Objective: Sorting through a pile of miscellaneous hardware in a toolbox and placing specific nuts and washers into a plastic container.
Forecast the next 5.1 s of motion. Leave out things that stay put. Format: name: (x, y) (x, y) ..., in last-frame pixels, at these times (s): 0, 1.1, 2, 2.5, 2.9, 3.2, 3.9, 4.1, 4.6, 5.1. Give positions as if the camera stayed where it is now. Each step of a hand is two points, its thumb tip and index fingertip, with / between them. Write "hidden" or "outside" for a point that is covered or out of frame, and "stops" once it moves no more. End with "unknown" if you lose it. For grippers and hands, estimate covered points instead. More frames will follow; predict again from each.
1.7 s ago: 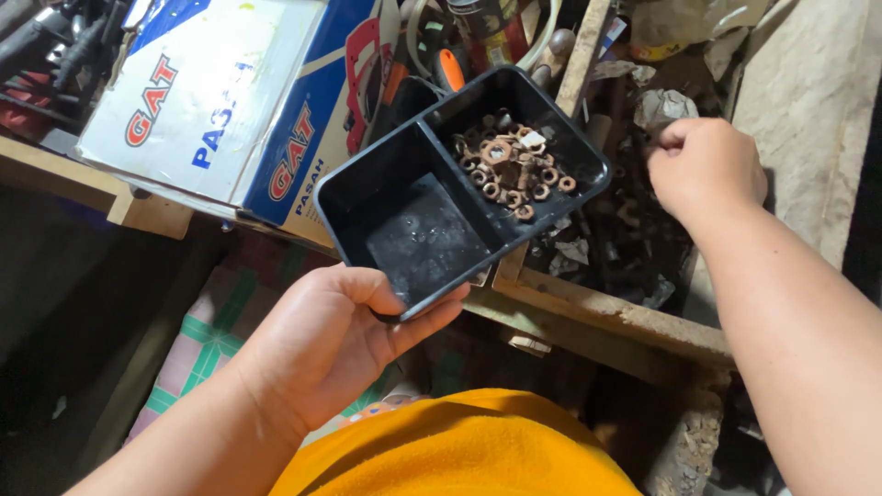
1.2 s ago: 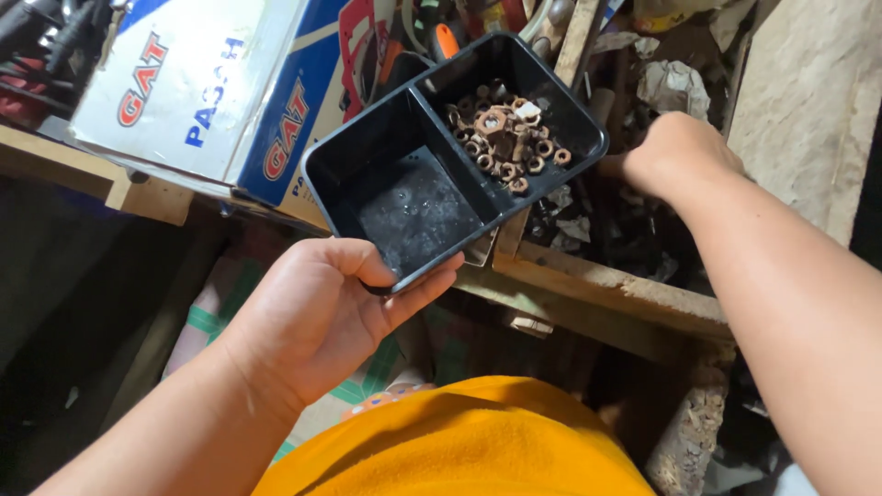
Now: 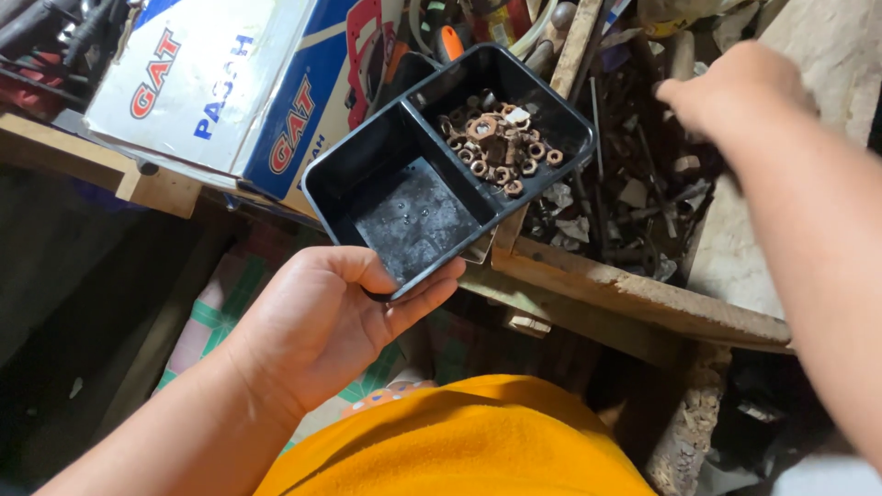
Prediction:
left hand: (389, 271)/(428, 240) (383, 268)/(430, 240) (390, 268)/(431, 244) (379, 270)/(422, 242) (371, 268)/(411, 241) (373, 269)/(409, 244) (376, 265)/(418, 241) (368, 262)/(411, 237) (370, 260)/(415, 236) (374, 265)/(421, 238)
right hand: (664, 96)/(729, 99) (623, 218)/(604, 191) (663, 173)/(647, 157) (653, 197)/(629, 194) (629, 179)/(618, 157) (654, 194)/(653, 188) (601, 154)/(630, 149) (667, 216)/(682, 135) (587, 245)/(593, 193) (616, 209)/(603, 171)

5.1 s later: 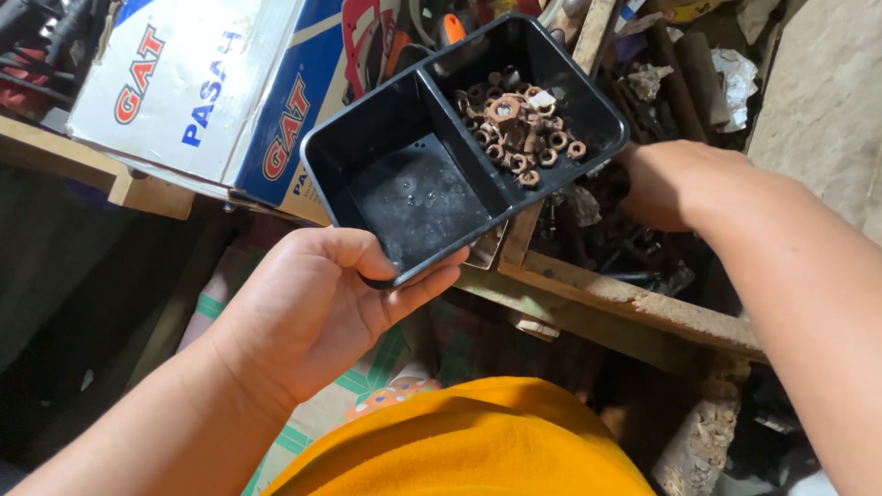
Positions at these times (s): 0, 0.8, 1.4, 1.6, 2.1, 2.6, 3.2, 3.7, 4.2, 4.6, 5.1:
black two-compartment plastic tray: (463, 147) (455, 146) (464, 147) (457, 136) (452, 136) (459, 159) (446, 155) (468, 115) (419, 132) (425, 128) (448, 109)
left hand: (385, 257)/(431, 230) (378, 255)/(423, 222) (380, 250)/(421, 220) (381, 244)/(422, 204) (379, 246)/(423, 211) (381, 268)/(426, 225) (349, 249)/(391, 207) (335, 198)/(396, 189) (321, 213)/(386, 198) (323, 218)/(388, 198) (338, 193)/(398, 178)
right hand: (629, 200)/(614, 161) (615, 146)/(641, 154) (622, 168)/(652, 144) (563, 253)/(553, 216) (665, 163)/(707, 150) (693, 157)/(708, 152) (605, 166)/(675, 189) (608, 287)/(645, 280) (623, 231)/(683, 249) (626, 223)/(653, 235) (592, 316)/(611, 325)

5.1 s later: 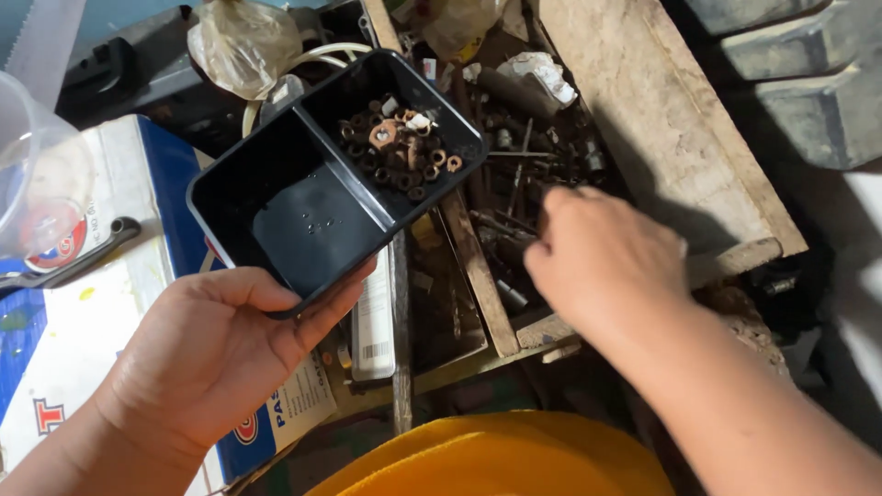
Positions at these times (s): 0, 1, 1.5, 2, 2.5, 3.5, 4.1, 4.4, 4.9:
black two-compartment plastic tray: (335, 179) (355, 198) (346, 191) (345, 193) (340, 198) (333, 216) (349, 216) (343, 210) (351, 204)
round metal washer with raised hub: hidden hidden hidden hidden hidden hidden hidden (533, 40) (456, 139)
left hand: (286, 288)/(331, 256) (305, 306)/(347, 264) (298, 301)/(342, 264) (298, 305)/(343, 263) (294, 304)/(334, 267) (301, 314)/(333, 296) (313, 316)/(352, 291) (314, 309)/(341, 276) (320, 302)/(355, 285)
right hand: (544, 259)/(561, 255) (678, 96)/(658, 99) (592, 232)/(548, 199) (564, 268)/(551, 256) (612, 222)/(604, 222) (568, 177)/(565, 182) (562, 174)/(582, 166) (563, 49)/(545, 63) (461, 144)/(468, 145)

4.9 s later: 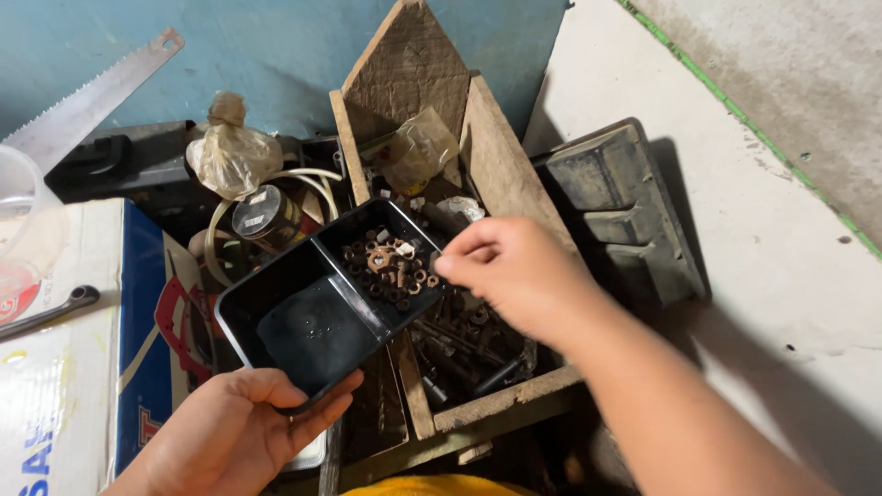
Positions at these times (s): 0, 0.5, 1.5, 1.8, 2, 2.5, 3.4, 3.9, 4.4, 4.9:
black two-compartment plastic tray: (335, 299) (326, 285) (318, 276) (324, 277) (321, 272) (325, 275) (328, 286) (325, 286) stops
round metal washer with raised hub: (437, 262) (423, 264) (400, 267) (402, 266) (399, 265) (403, 269) (403, 267) (401, 267) (396, 273) (399, 276)
short metal socket: hidden hidden hidden hidden (481, 295) (481, 295) (481, 295) (473, 294) (482, 282) (393, 319)
left hand: (294, 388)/(324, 374) (271, 367)/(298, 346) (270, 353)/(290, 330) (276, 357)/(303, 326) (270, 355)/(294, 335) (272, 351)/(292, 327) (282, 372)/(308, 329) (279, 374)/(307, 346) (281, 378)/(305, 358) (280, 380)/(306, 360)
right hand: (441, 267)/(445, 267) (449, 366)/(438, 357) (532, 341)/(533, 344) (446, 380)/(439, 381) (469, 385)/(452, 383) (619, 278)/(586, 276) (481, 334)/(486, 320) (488, 323)/(485, 317) (500, 279)/(498, 282) (444, 264)/(438, 268)

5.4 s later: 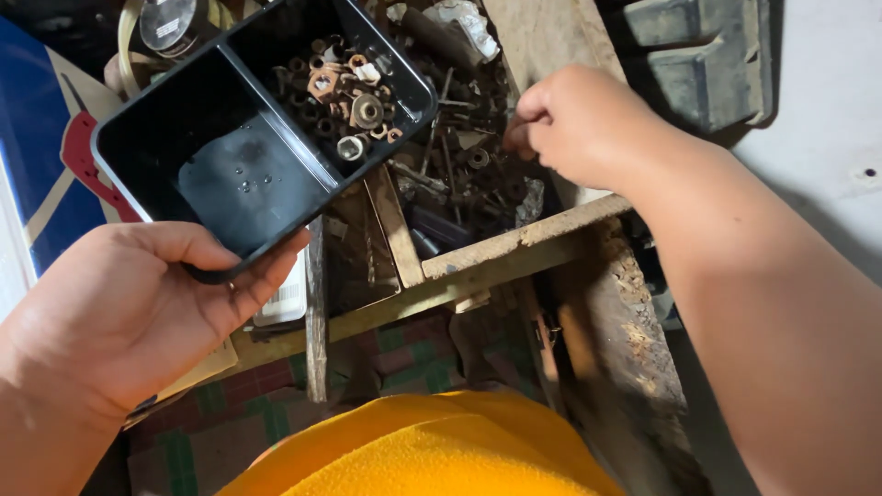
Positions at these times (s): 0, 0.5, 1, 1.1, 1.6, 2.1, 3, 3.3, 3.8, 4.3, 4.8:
black two-compartment plastic tray: (265, 132) (266, 136) (266, 142) (263, 140) (255, 137) (254, 138) (263, 139) (258, 140) (254, 144) (261, 145) (257, 154)
round metal washer with raised hub: (365, 110) (364, 119) (361, 124) (359, 121) (353, 117) (351, 115) (359, 121) (354, 119) (349, 120) (355, 120) (351, 126)
short metal socket: (350, 147) (343, 156) (341, 157) (339, 154) (332, 150) (331, 148) (339, 153) (334, 151) stops
pale metal bolt: hidden hidden hidden hidden hidden hidden (507, 57) hidden hidden hidden (420, 19)
left hand: (222, 246)/(254, 213) (218, 251)/(255, 232) (217, 251)/(244, 229) (215, 252)/(244, 229) (212, 250)/(234, 228) (214, 252)/(235, 232) (218, 253)/(246, 236) (214, 255)/(240, 230) (214, 256)/(246, 227) (215, 256)/(245, 234) (216, 257)/(233, 222)
right hand: (527, 139)/(515, 140) (543, 199)/(520, 217) (492, 192)/(511, 178) (484, 193)/(511, 172) (484, 194)/(514, 164) (482, 184)/(510, 164) (532, 22)/(505, 19) (478, 176)/(486, 171) (481, 186)/(477, 184) (509, 189)/(499, 168) outside

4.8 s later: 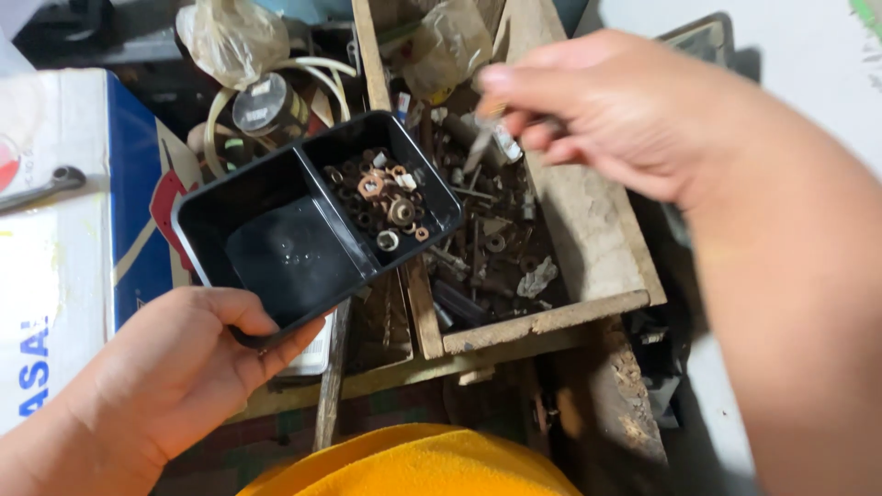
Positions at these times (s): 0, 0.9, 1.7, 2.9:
black two-compartment plastic tray: (317, 226) (337, 235) (346, 237) (326, 230)
round metal washer with raised hub: (401, 211) (422, 221) (426, 228) (416, 228)
short metal socket: (387, 240) (406, 249) (406, 258) (389, 254)
pale metal bolt: (478, 146) (431, 202) (446, 222) (436, 219)
rusty bolt: (493, 107) (400, 206) (404, 209) (390, 208)
left hand: (267, 314)/(284, 281) (292, 313)/(319, 305) (278, 294)/(296, 295) (271, 302)/(289, 300)
right hand: (493, 87)/(488, 117) (488, 71)/(488, 85) (543, 206)/(532, 200) (567, 243)/(554, 239)

